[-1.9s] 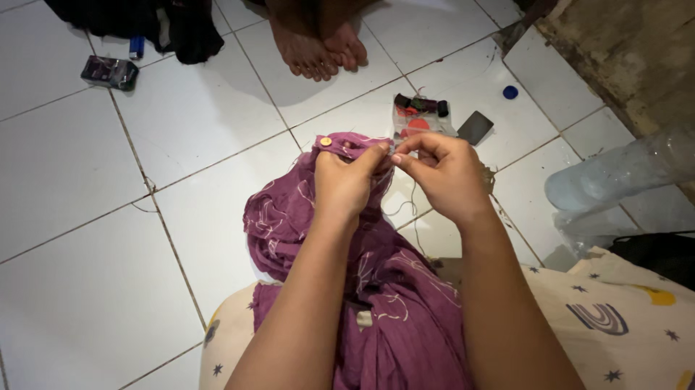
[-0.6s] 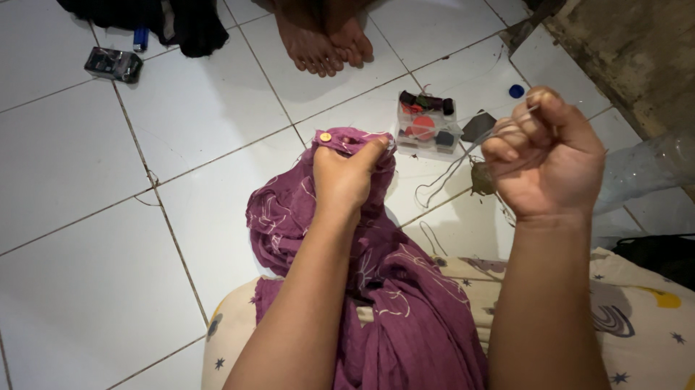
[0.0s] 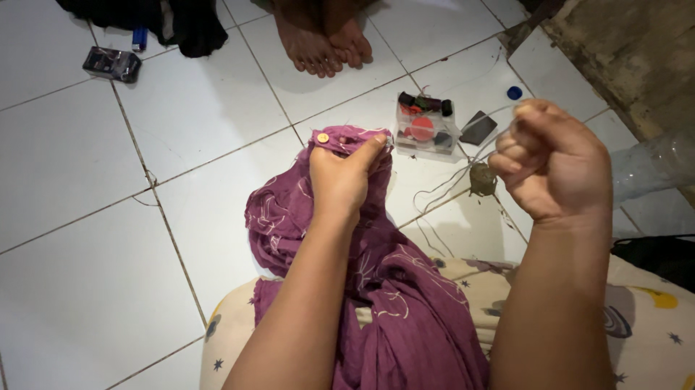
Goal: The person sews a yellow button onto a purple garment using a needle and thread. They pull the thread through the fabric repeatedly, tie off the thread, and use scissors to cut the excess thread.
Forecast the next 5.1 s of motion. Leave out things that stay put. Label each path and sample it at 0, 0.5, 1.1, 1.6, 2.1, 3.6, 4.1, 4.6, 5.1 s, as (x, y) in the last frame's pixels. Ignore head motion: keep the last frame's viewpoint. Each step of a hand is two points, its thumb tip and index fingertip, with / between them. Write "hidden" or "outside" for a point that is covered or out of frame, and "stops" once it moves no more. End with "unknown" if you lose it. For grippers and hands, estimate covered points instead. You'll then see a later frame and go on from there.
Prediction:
sewing needle with thread: (514, 104) (476, 127) (409, 137) (406, 140) (409, 139) (409, 142) (411, 141) (409, 137) (411, 124)
left hand: (381, 136)/(378, 143) (379, 133)/(381, 135) (387, 139)/(384, 137) (390, 139)/(384, 136) (394, 143)/(385, 138) (402, 151)/(386, 149) (403, 149)/(388, 145) (401, 147)/(393, 142) (389, 139)/(393, 138)
right hand: (535, 109)/(530, 116) (493, 130)/(477, 122) (424, 147)/(422, 140) (420, 146)/(421, 139) (424, 145)/(424, 139) (414, 146)/(418, 141) (417, 138)/(417, 135) (414, 134)/(418, 132) (418, 115)/(417, 118)

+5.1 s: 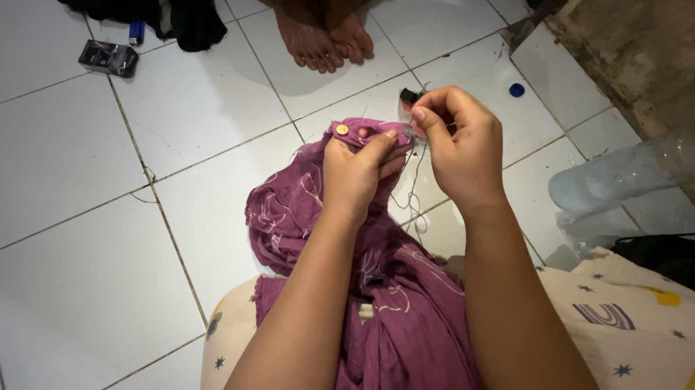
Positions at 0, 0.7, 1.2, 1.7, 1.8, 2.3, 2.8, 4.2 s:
sewing needle with thread: (413, 117) (422, 109) (404, 130) (406, 140) (399, 152) (394, 145) (391, 202) (393, 137)
left hand: (390, 133)/(395, 132) (397, 132)/(399, 137) (399, 137)/(397, 133) (389, 134)/(382, 138) (388, 130)/(382, 135) (388, 130)/(388, 133) (381, 123)/(378, 125) (383, 122)/(380, 122)
right hand: (420, 108)/(418, 111) (429, 96)/(427, 100) (404, 124)/(404, 122) (422, 149)/(419, 146) (405, 163)/(400, 156) (390, 151)/(390, 152) (396, 203)/(396, 202) (392, 145)/(397, 134)

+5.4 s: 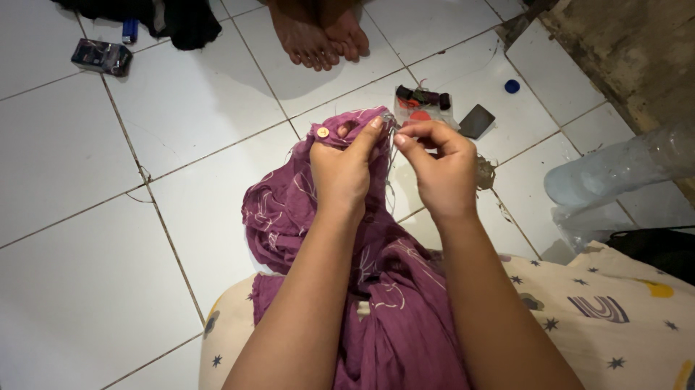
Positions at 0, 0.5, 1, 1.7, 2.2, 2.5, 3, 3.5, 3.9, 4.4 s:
sewing needle with thread: (396, 129) (432, 121) (441, 132) (417, 168) (424, 183) (443, 181) (490, 112) (538, 109) (534, 109) (547, 105)
left hand: (377, 122)/(376, 124) (367, 117)/(367, 119) (364, 118)/(364, 121) (375, 122)/(373, 124) (366, 113)/(363, 116) (363, 112)/(362, 111) (319, 108)/(322, 110) (304, 108)/(305, 121) (294, 111)/(292, 121) (288, 119)/(283, 131)
right hand: (399, 139)/(401, 134) (475, 119)/(468, 133) (452, 125)/(450, 133) (416, 167)/(421, 173) (423, 184)/(433, 193) (443, 183)/(455, 191) (495, 114)/(514, 129) (542, 110)/(557, 129) (537, 109)/(555, 128) (550, 105)/(568, 124)

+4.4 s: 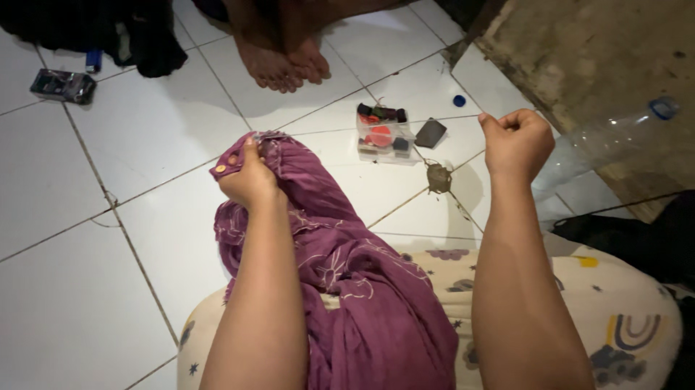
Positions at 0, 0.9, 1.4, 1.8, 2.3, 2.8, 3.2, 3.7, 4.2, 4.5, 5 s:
sewing needle with thread: (481, 115) (550, 118) (595, 115) (613, 116) (601, 118) (596, 115) (599, 110) (522, 112) (518, 115) (528, 115) (499, 122)
left hand: (248, 138)/(243, 150) (247, 149)/(247, 153) (246, 151)/(245, 154) (247, 150)/(246, 155) (241, 154)/(238, 161) (233, 157)/(224, 171) (232, 159)/(221, 172) (237, 146)/(228, 160) (255, 136)/(247, 152) (261, 131)/(256, 146) (294, 129)/(286, 129)
right hand: (484, 115)/(500, 131) (552, 118)/(564, 133) (603, 123)/(614, 131) (616, 125)/(632, 136) (603, 120)/(618, 133) (598, 116)/(615, 128) (600, 114)/(617, 121) (521, 112)/(527, 123) (521, 112)/(525, 120) (532, 106)/(532, 114) (499, 118)/(504, 115)

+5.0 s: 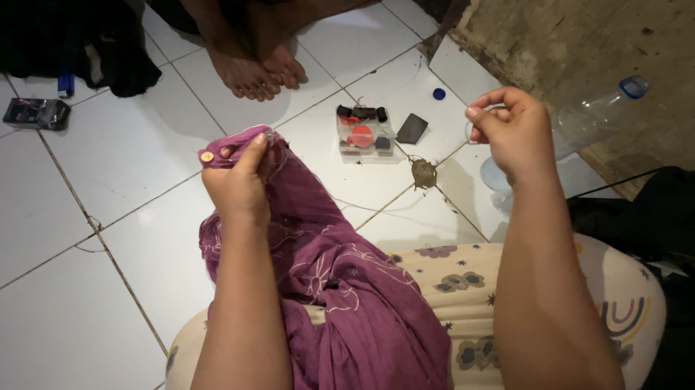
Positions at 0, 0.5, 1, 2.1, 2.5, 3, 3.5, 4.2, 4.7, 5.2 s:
sewing needle with thread: (470, 115) (450, 111) (362, 142) (367, 151) (389, 147) (361, 162) (342, 157) (347, 149) (359, 149) (357, 170)
left hand: (259, 136)/(252, 137) (269, 135)/(269, 135) (337, 154)/(325, 133) (344, 159)/(328, 141) (341, 157)/(324, 138) (319, 141)/(317, 137) (325, 142)/(323, 138) (327, 160)/(326, 136) (331, 166)/(326, 135) (348, 174)/(335, 132)
right hand: (469, 111)/(474, 107) (456, 103)/(455, 100) (379, 145)/(374, 138) (387, 152)/(381, 148) (419, 176)/(386, 134) (377, 160)/(371, 161) (346, 164)/(352, 137) (348, 154)/(352, 139) (363, 151)/(365, 138) (362, 171)/(358, 172)

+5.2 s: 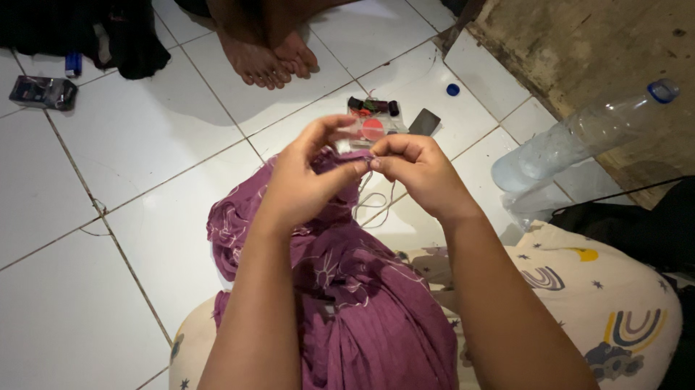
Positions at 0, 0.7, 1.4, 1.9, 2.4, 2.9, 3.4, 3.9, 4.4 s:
sewing needle with thread: (370, 164) (369, 161) (358, 137) (364, 138) (357, 149) stops
left hand: (363, 166)/(352, 123) (358, 164)/(360, 165) (337, 147)/(349, 145) (336, 144)/(347, 145) (334, 144)/(345, 146) (337, 143)/(346, 148) (334, 142)/(343, 144) stops
right hand: (376, 164)/(371, 165) (376, 163)/(374, 164) (386, 146)/(362, 136) (387, 147)/(370, 142) (366, 154)/(361, 149) (364, 153)/(363, 148) (367, 154)/(364, 148) (364, 152)/(363, 148) (373, 152)/(370, 148)

